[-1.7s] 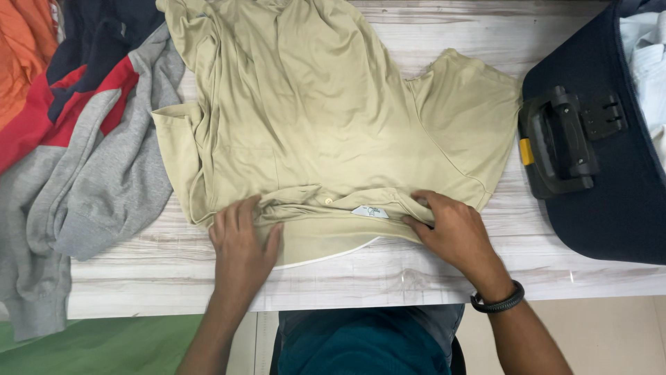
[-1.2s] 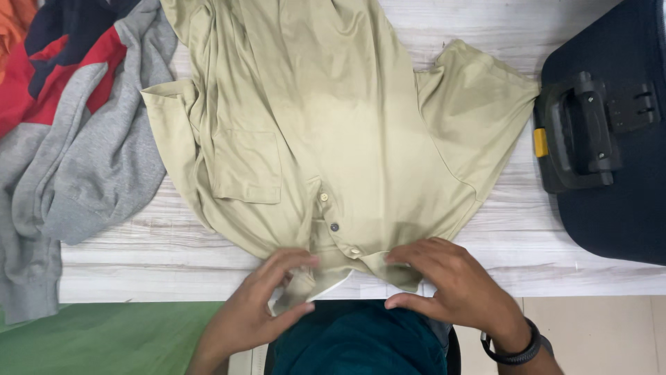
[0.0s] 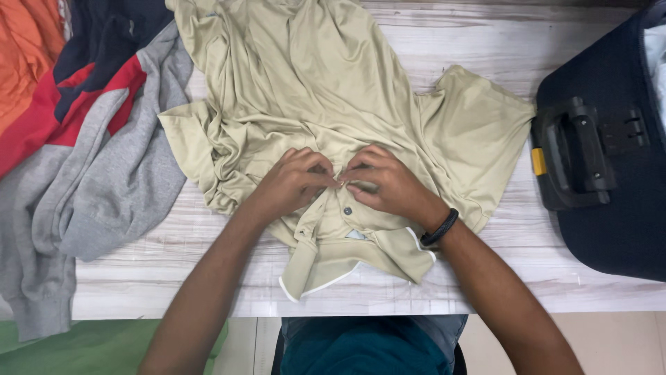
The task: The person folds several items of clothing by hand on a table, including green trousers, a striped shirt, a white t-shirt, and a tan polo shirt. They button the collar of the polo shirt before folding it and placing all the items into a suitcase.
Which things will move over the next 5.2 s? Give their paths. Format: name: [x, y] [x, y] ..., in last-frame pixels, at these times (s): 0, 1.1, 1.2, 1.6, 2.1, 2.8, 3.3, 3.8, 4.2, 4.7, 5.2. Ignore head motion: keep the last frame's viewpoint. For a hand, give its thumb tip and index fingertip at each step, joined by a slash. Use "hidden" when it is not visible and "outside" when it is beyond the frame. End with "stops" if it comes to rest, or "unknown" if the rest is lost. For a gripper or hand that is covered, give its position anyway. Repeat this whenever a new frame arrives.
left hand: [323, 190]/[337, 188] [328, 185]/[337, 176] [328, 184]/[337, 175] [329, 181]/[335, 171] [329, 181]/[332, 171] [330, 185]/[335, 174] [330, 184]/[334, 179] [332, 185]/[334, 181] [332, 180]/[326, 176] [327, 211]/[347, 204] [316, 211]/[324, 192]
right hand: [351, 191]/[343, 182] [345, 189]/[345, 182] [345, 184]/[347, 179] [343, 180]/[346, 173] [345, 184]/[345, 175] [342, 189]/[336, 171] [343, 188]/[336, 175] [343, 189]/[346, 181] [346, 182]/[349, 176] [356, 188]/[357, 182] [366, 208]/[364, 198]

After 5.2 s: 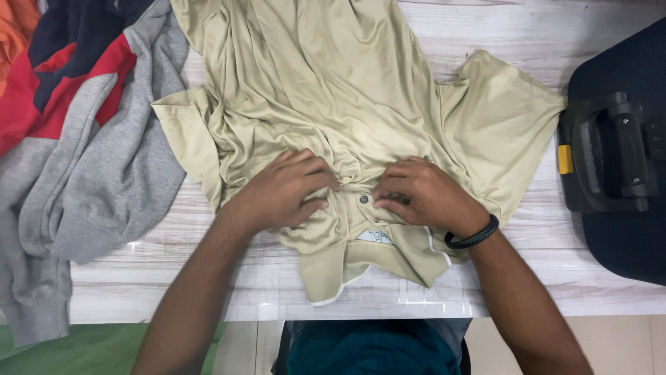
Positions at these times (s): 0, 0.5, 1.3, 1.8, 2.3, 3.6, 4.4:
left hand: [325, 209]/[334, 190] [341, 206]/[350, 197] [347, 193]/[350, 185] [350, 200]/[354, 194] [345, 185]/[335, 185] [363, 224]/[370, 216] [365, 231]/[367, 223]
right hand: [378, 208]/[377, 198] [368, 203]/[367, 195] [367, 200]/[365, 193] [365, 202]/[364, 194] [362, 200]/[364, 191] [387, 225]/[391, 221] [391, 216]/[391, 210]

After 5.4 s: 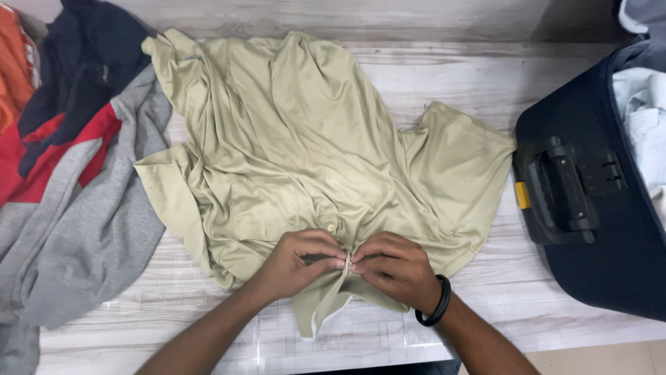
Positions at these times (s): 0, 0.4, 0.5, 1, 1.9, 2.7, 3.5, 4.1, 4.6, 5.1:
tan polo shirt: [310, 167] [314, 171] [315, 172] [315, 171] [316, 183] [316, 175] [312, 179] [317, 174] [318, 177] [312, 178]
left hand: [341, 267]/[345, 259] [345, 268]/[343, 264] [344, 269]/[343, 265] [344, 262]/[344, 261] [337, 251]/[327, 246] [344, 325]/[338, 287] [324, 300]/[319, 291] [344, 311]/[337, 290] [298, 272]/[322, 268] [292, 244]/[317, 234]
right hand: [356, 271]/[359, 267] [354, 271]/[359, 266] [355, 273]/[361, 268] [353, 275]/[348, 268] [367, 263]/[381, 261] [404, 300]/[405, 289] [441, 269]/[433, 267] [439, 288]/[434, 280] [431, 252]/[418, 253] [414, 271]/[431, 245]

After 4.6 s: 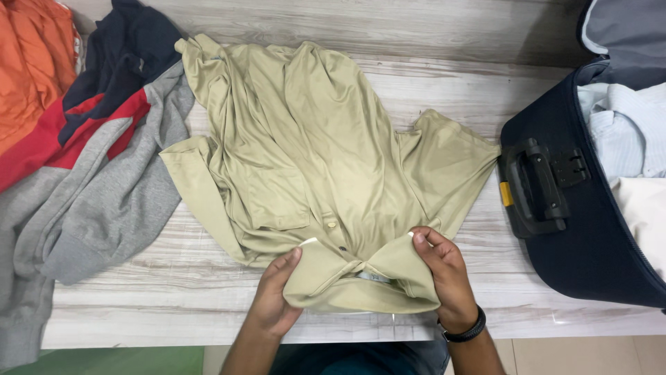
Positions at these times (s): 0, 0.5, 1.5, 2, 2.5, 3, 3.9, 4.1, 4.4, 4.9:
tan polo shirt: [317, 165] [313, 162] [319, 176] [318, 183] [318, 186] [311, 181] [309, 192] stops
left hand: [296, 250]/[318, 249] [292, 220]/[315, 213] [309, 300]/[308, 291] [323, 324]/[312, 294] [237, 244]/[226, 215] [160, 256]/[132, 246] [101, 271]/[80, 277] [102, 260]/[87, 252] [95, 263]/[82, 261] [188, 288]/[197, 241]
right hand: [418, 235]/[406, 238] [399, 242]/[415, 219] [388, 320]/[389, 301] [366, 305]/[370, 274] [406, 243]/[407, 213] [445, 205]/[449, 187] [524, 217]/[521, 235] [545, 220]/[540, 237] [552, 219]/[547, 238] [493, 237]/[485, 225]

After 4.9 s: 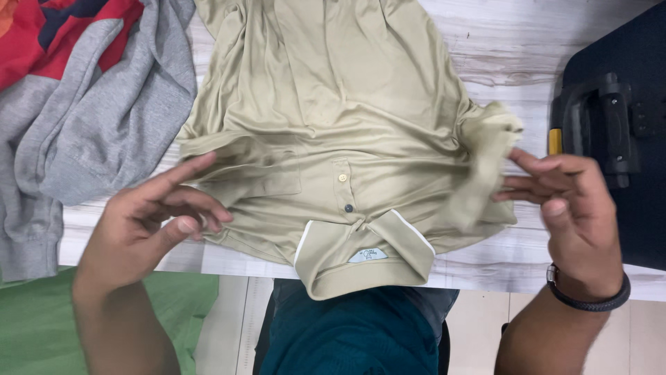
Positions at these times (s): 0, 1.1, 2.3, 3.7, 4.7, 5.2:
tan polo shirt: [335, 125] [337, 162] [324, 95] [378, 169] [355, 204] [376, 110]
left hand: [189, 221]/[197, 170] [212, 194]/[223, 198] [293, 119]/[266, 64] [214, 110]/[197, 64] [268, 208]/[245, 141] [216, 149]/[218, 139]
right hand: [551, 200]/[540, 185] [494, 208]/[478, 196] [373, 107]/[382, 57] [589, 80]/[576, 66] [450, 195]/[470, 141] [540, 128]/[543, 113]

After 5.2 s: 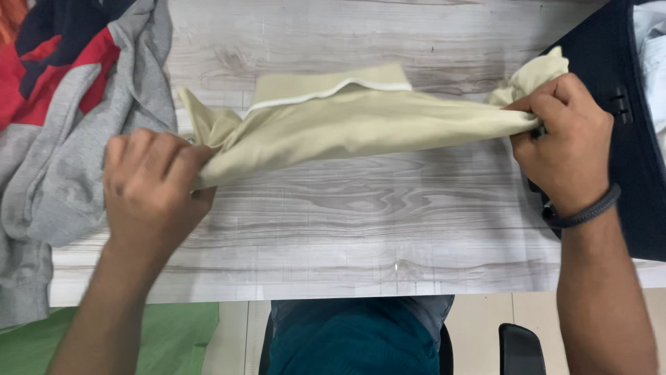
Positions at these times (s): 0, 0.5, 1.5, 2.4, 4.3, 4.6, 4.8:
tan polo shirt: [354, 120] [367, 147] [415, 141] [389, 180] [664, 310] outside outside
left hand: [205, 171]/[206, 162] [331, 251]/[327, 230] [373, 178]/[370, 160] [360, 195]/[333, 138] [652, 295]/outside outside outside
right hand: [511, 122]/[510, 108] [366, 249]/[354, 203] [432, 199]/[454, 176] [443, 151]/[439, 126] [626, 277]/outside outside outside

